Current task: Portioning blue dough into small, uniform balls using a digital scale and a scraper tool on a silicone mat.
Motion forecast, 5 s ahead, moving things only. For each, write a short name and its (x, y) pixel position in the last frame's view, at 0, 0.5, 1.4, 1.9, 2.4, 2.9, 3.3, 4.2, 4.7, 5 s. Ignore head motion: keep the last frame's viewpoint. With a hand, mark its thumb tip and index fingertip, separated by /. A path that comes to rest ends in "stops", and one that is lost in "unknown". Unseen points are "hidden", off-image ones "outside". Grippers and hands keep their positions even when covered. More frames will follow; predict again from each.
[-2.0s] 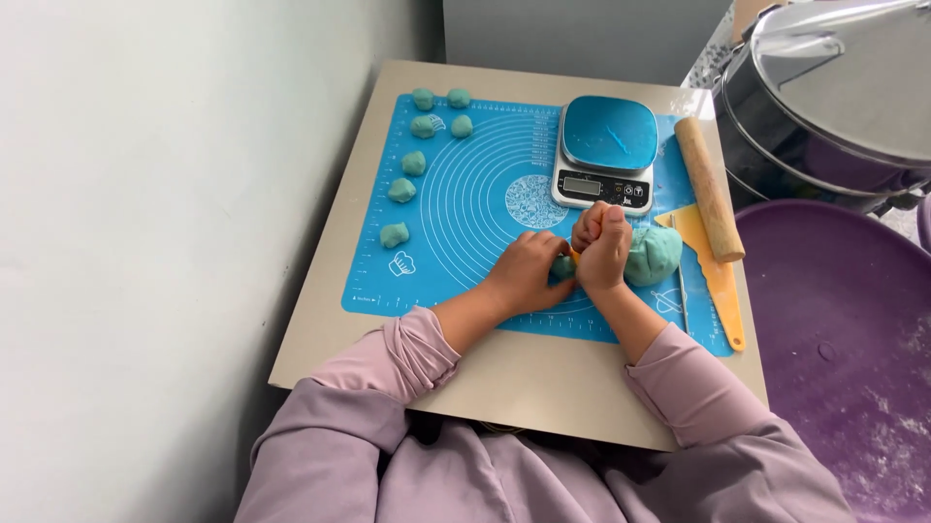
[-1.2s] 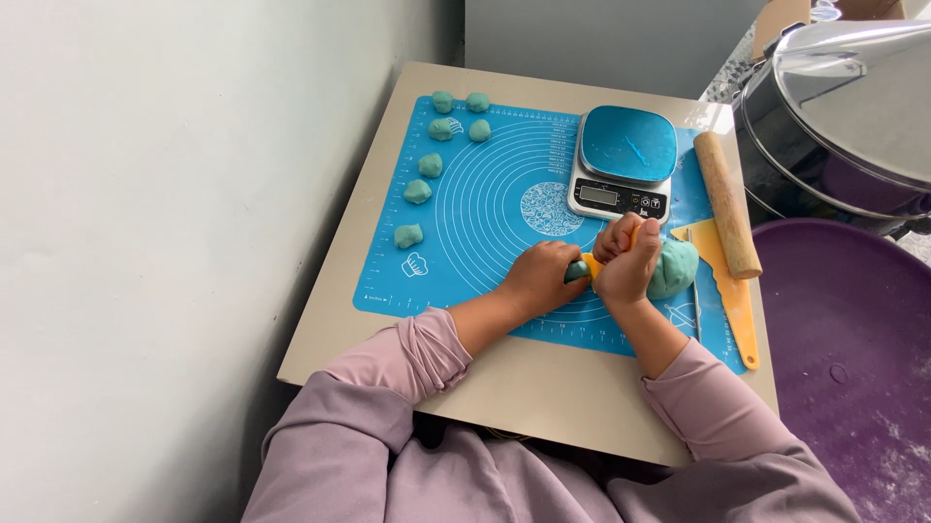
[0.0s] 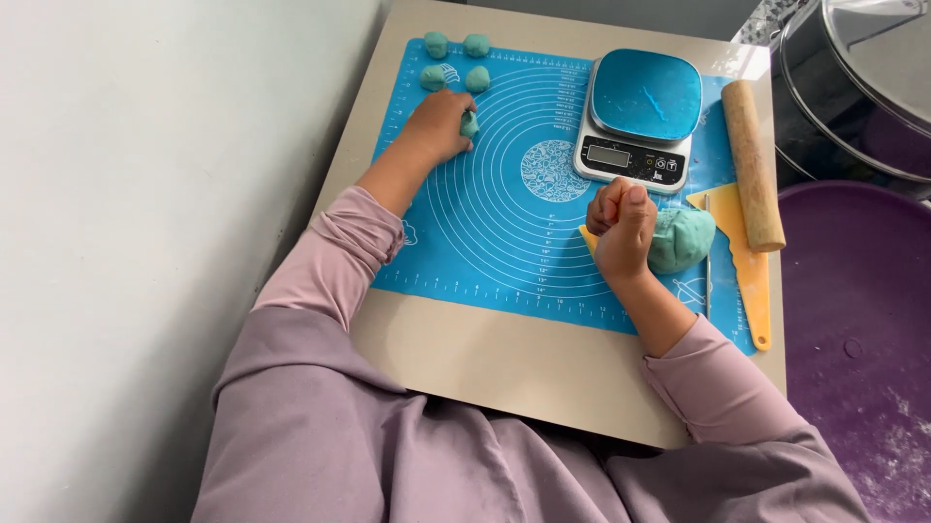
small yellow dough scraper: (591, 237) (591, 237) (589, 238) (627, 216) (628, 216) (627, 219) (620, 224) (606, 220) (612, 230) (615, 236)
left hand: (472, 150)/(474, 110) (469, 145)/(470, 114) (542, 174)/(546, 141) (599, 265)/(605, 218) (603, 243)/(600, 224) (614, 260)/(602, 224) (609, 242)/(600, 232) (603, 246)/(598, 234) (604, 253)/(592, 226) (599, 242)/(596, 231)
right hand: (639, 190)/(610, 220) (644, 185)/(609, 217) (649, 181)/(610, 216) (742, 171)/(679, 195) (741, 168)/(680, 194) (729, 167)/(673, 195) (716, 174)/(662, 202) (637, 173)/(613, 213) (652, 177)/(621, 215) (677, 164)/(643, 207)

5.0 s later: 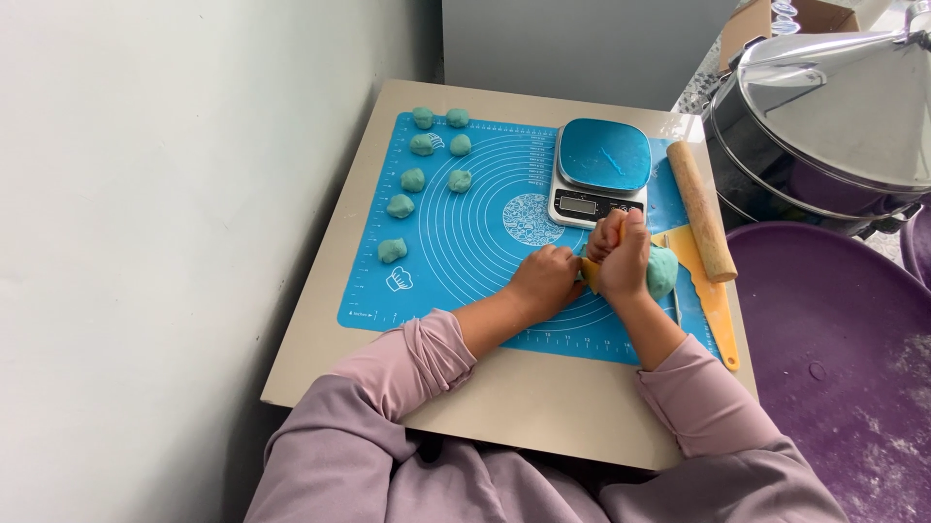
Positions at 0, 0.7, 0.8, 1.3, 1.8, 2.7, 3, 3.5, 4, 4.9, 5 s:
small blue dough ball: (576, 272) (558, 260) (558, 257) (524, 227) (446, 188) (455, 204) (470, 210) (481, 227) (482, 204) (451, 193) (460, 203)
left hand: (578, 280)/(575, 270) (583, 247)/(567, 271) (582, 247)/(585, 231) (519, 209)/(536, 220) (451, 201)/(454, 176) (456, 211)/(444, 198) (456, 220)/(463, 206) (481, 237)/(481, 217) (477, 209)/(493, 190) (460, 192)/(458, 179) (467, 206)/(473, 193)
right hand: (637, 207)/(613, 244) (655, 200)/(627, 232) (653, 200)/(626, 232) (650, 200)/(622, 232) (648, 203)/(619, 233) (646, 203)/(618, 236) stops

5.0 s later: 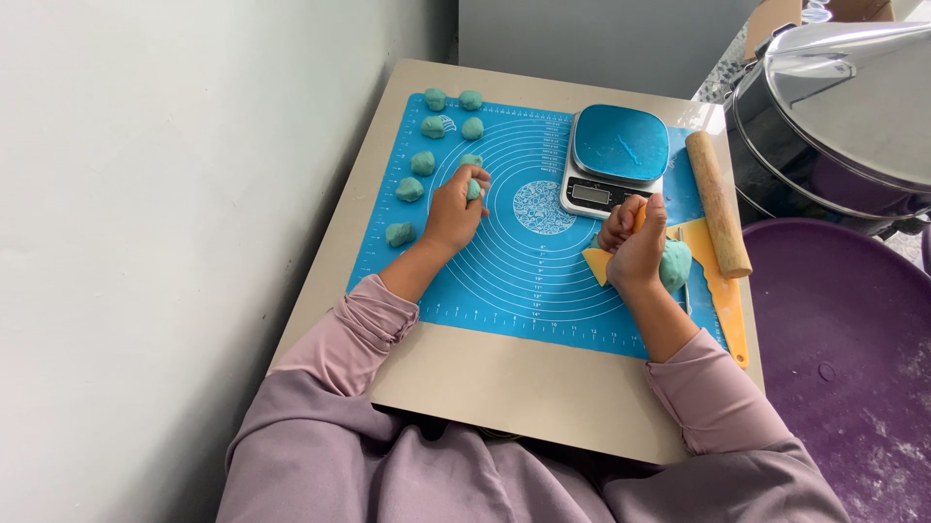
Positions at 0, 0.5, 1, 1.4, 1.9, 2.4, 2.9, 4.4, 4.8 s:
small yellow dough scraper: (598, 263) (599, 259) (582, 263) (573, 268) (568, 272) (577, 269) stops
small blue dough ball: (471, 189) (543, 263) (540, 271) (548, 274) (543, 278) (519, 229) (457, 193) stops
left hand: (478, 192)/(486, 179) (545, 273)/(566, 256) (553, 296)/(568, 232) (550, 288)/(554, 266) (549, 286)/(551, 275) (523, 245)/(526, 212) (434, 193)/(447, 156) (560, 344)/(558, 343) (643, 428)/(661, 398)
right hand: (659, 195)/(627, 227) (656, 194)/(625, 227) (646, 218)/(610, 248) (642, 226)/(605, 256) (621, 218)/(589, 252) (632, 212)/(601, 243) (638, 210)/(608, 242) (612, 217)/(588, 248) (604, 222)/(590, 250)

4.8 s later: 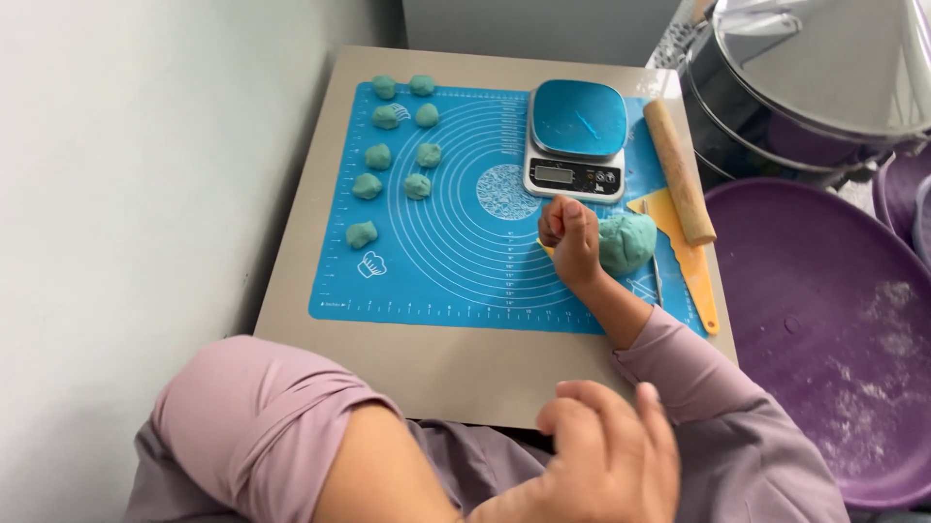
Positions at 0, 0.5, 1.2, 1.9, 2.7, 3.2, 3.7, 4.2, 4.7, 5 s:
small yellow dough scraper: (548, 248) (579, 245) (583, 219) (578, 227) (571, 225) (567, 223) (576, 234) (581, 246) (576, 241) (578, 230)
left hand: (625, 419)/(640, 385) (584, 226)/(589, 212) (575, 251)/(564, 216) (574, 256)/(559, 231) (568, 243)/(556, 236) (564, 248)/(557, 236) (573, 257)/(556, 225) (565, 241)/(551, 233) (567, 255)/(550, 232) (563, 241)/(560, 232)
right hand: (571, 203)/(560, 233) (653, 173)/(610, 206) (650, 162)/(615, 197) (629, 174)/(600, 209) (579, 186)/(571, 223) (601, 163)/(582, 202) (609, 166)/(593, 203) (601, 168)/(592, 207) (622, 165)/(606, 200) (649, 179)/(616, 211)

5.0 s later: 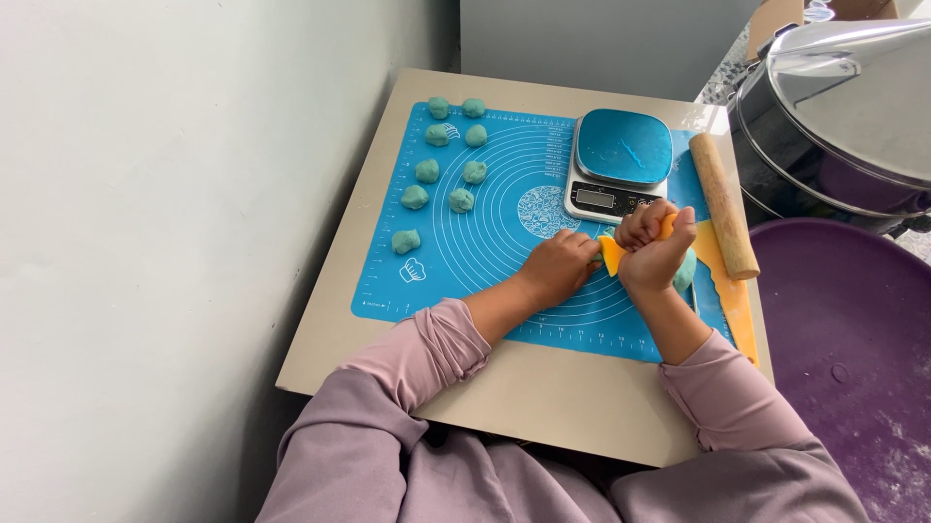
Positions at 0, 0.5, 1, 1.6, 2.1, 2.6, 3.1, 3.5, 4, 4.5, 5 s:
small blue dough piece: (596, 257) (590, 252) (591, 257) (585, 252) (584, 248) (581, 251) (577, 247) (574, 243) (570, 239) (573, 235) (541, 245)
left hand: (596, 263)/(594, 254) (595, 266)/(591, 226) (592, 268)/(599, 233) (587, 263)/(576, 243) (581, 255)/(586, 234) (591, 258)/(583, 221) (579, 254)/(586, 237) (586, 259)/(583, 234) (571, 244)/(575, 227) (565, 229)/(586, 220) (545, 250)/(551, 233)
right hand: (687, 208)/(651, 237) (657, 209)/(629, 241) (652, 211)/(624, 244) (648, 213)/(621, 246) (650, 216)/(621, 247) (644, 221)/(619, 252) (644, 221)/(620, 250) (642, 223)/(618, 252) (639, 225)/(616, 254) (635, 226)/(613, 255) (626, 232)/(607, 259)

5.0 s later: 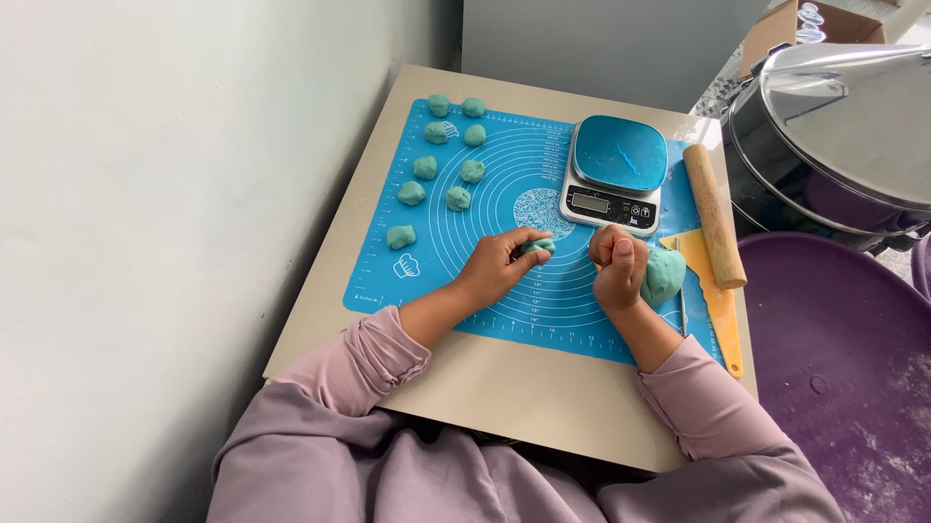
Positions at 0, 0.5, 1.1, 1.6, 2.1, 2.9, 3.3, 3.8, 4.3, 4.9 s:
small yellow dough scraper: hidden hidden hidden hidden hidden (630, 246) (617, 253) (616, 257) (615, 254) (605, 265)
small blue dough piece: (540, 247) (517, 237) (523, 244) (511, 251) (513, 251) (601, 251) (598, 251) (599, 255) (599, 263) hidden
left hand: (544, 252)/(550, 235) (542, 244)/(532, 233) (517, 238)/(536, 241) (533, 236)/(522, 266) (532, 241)/(544, 222) (614, 270)/(604, 241) (610, 266)/(607, 240) (607, 259)/(608, 246) (596, 275)/(598, 253) (589, 258)/(587, 258)
right hand: (625, 238)/(604, 263) (617, 244)/(600, 268) (613, 245)/(597, 269) (611, 248)/(594, 270) (607, 253)/(591, 275) (698, 236)/(650, 250) (668, 236)/(630, 255) (661, 233)/(626, 253) (681, 218)/(642, 242) (652, 219)/(620, 249)

